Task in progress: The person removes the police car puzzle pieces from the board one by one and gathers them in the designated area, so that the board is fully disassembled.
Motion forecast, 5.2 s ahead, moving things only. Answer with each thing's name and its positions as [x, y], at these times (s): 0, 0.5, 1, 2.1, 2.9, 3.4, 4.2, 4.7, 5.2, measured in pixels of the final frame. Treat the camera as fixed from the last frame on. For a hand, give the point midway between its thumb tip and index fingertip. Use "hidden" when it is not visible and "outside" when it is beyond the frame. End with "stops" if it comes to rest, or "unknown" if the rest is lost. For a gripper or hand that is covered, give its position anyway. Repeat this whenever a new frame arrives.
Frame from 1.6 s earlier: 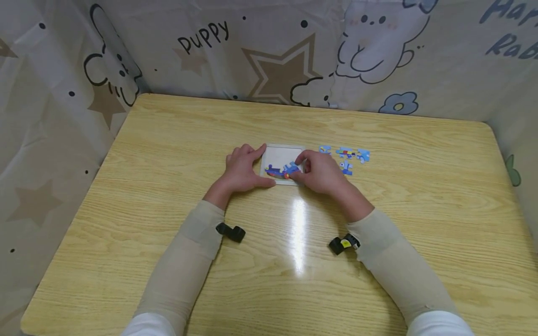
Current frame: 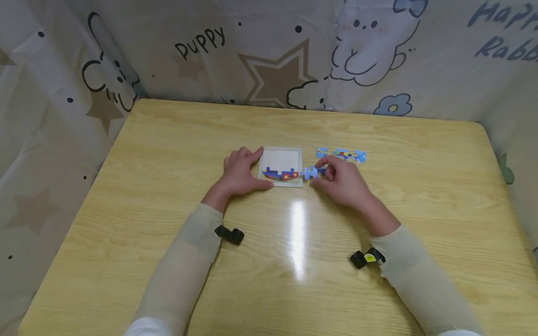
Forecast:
light blue puzzle piece: [312, 173] [349, 171] [360, 171] hidden hidden [359, 172] stops
right hand: [312, 175] [348, 171] [360, 171] [322, 167] [320, 168] [286, 169] [269, 171] stops

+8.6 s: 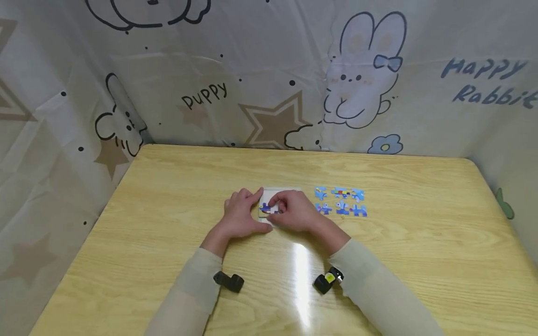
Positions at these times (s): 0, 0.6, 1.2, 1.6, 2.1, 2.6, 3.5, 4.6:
purple and cream corner puzzle piece: [266, 210] [274, 207] [303, 214] [316, 219] [324, 225] [324, 226] hidden hidden
right hand: [268, 212] [277, 209] [304, 216] [319, 221] [325, 227] [325, 226] [289, 213] [285, 216]

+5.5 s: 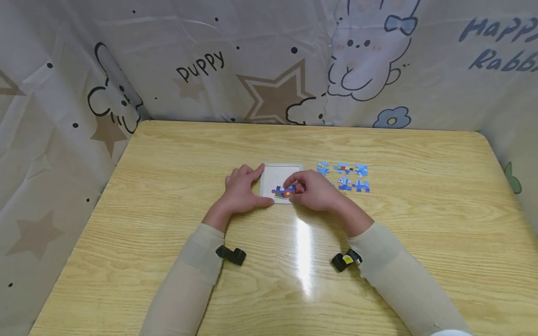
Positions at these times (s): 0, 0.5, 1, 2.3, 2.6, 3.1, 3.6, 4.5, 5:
blue and red edge puzzle piece: [284, 191] [282, 193] [282, 193] [333, 194] [339, 199] [347, 203] stops
right hand: [286, 192] [284, 195] [284, 194] [333, 196] [340, 198] [345, 203] [347, 203] [302, 191] [293, 191]

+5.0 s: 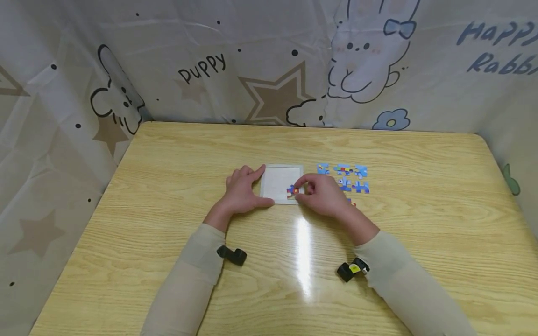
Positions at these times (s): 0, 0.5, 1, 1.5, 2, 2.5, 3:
corner puzzle piece with orange light: [293, 192] [293, 191] [292, 189] [291, 189] [307, 189] [341, 188] [360, 197]
right hand: [293, 192] [295, 192] [294, 191] [293, 192] [309, 191] [342, 192] [359, 199]

